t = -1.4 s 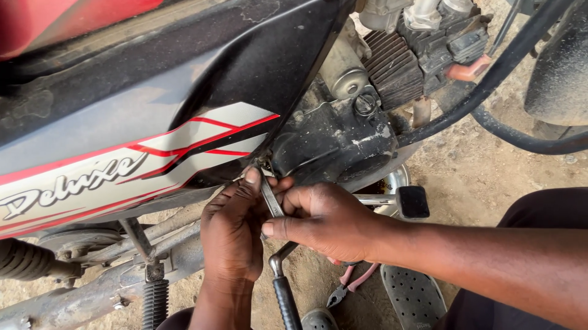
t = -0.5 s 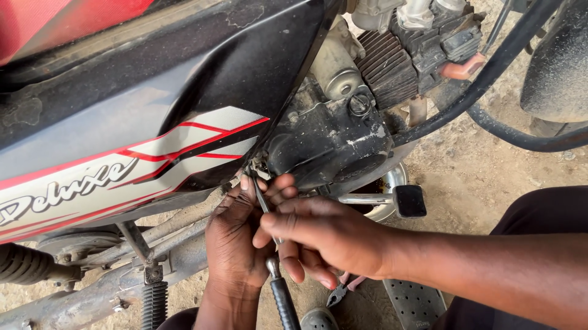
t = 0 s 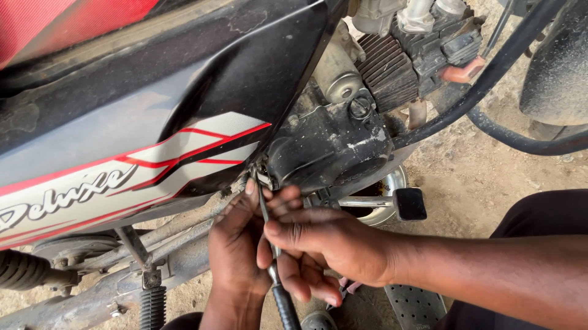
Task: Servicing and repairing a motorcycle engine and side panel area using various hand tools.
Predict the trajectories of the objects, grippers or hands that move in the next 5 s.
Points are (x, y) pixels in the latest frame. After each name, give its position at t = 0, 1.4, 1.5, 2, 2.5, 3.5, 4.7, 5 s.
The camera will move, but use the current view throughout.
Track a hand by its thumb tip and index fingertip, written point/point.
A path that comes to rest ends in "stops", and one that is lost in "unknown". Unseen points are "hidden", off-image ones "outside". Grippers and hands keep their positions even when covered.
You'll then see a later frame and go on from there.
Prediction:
left hand: (244, 186)/(266, 194) (242, 182)/(263, 189) (241, 184)/(257, 189) (245, 188)/(270, 193) (239, 190)/(258, 191) (240, 188)/(265, 193) (233, 187)/(255, 192) (233, 184)/(254, 190)
right hand: (276, 216)/(273, 261) (254, 232)/(282, 259) (251, 239)/(282, 263) (268, 244)/(275, 247) (265, 231)/(265, 260) (268, 247)/(282, 249) (268, 245)/(273, 258) (267, 236)/(265, 248)

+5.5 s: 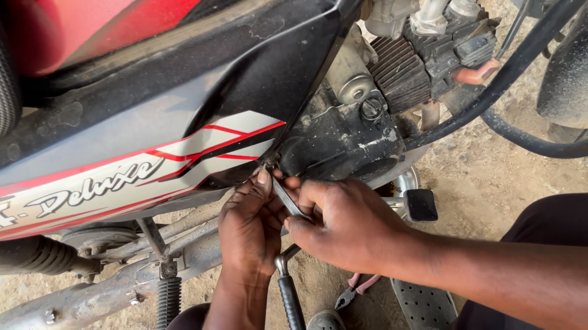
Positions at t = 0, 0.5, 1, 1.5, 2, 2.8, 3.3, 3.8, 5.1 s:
silver open-ended spanner: (289, 204) (283, 202) (296, 208) (340, 255) (358, 308) (371, 250) (386, 182) (386, 84) hidden
left hand: (259, 174)/(277, 174) (259, 177)/(280, 176) (278, 183)/(293, 184) (262, 170)/(270, 160) (256, 164)/(265, 158) (243, 160)/(263, 150) (229, 169)/(248, 167) (242, 180)/(271, 173) (211, 238)/(220, 237)
right hand: (287, 228)/(310, 233) (281, 226)/(288, 251) (291, 241)/(299, 236) (399, 269)/(401, 277) (386, 302)/(387, 305) (376, 268)/(377, 262) (428, 207)/(435, 201) (399, 116)/(393, 133) unknown

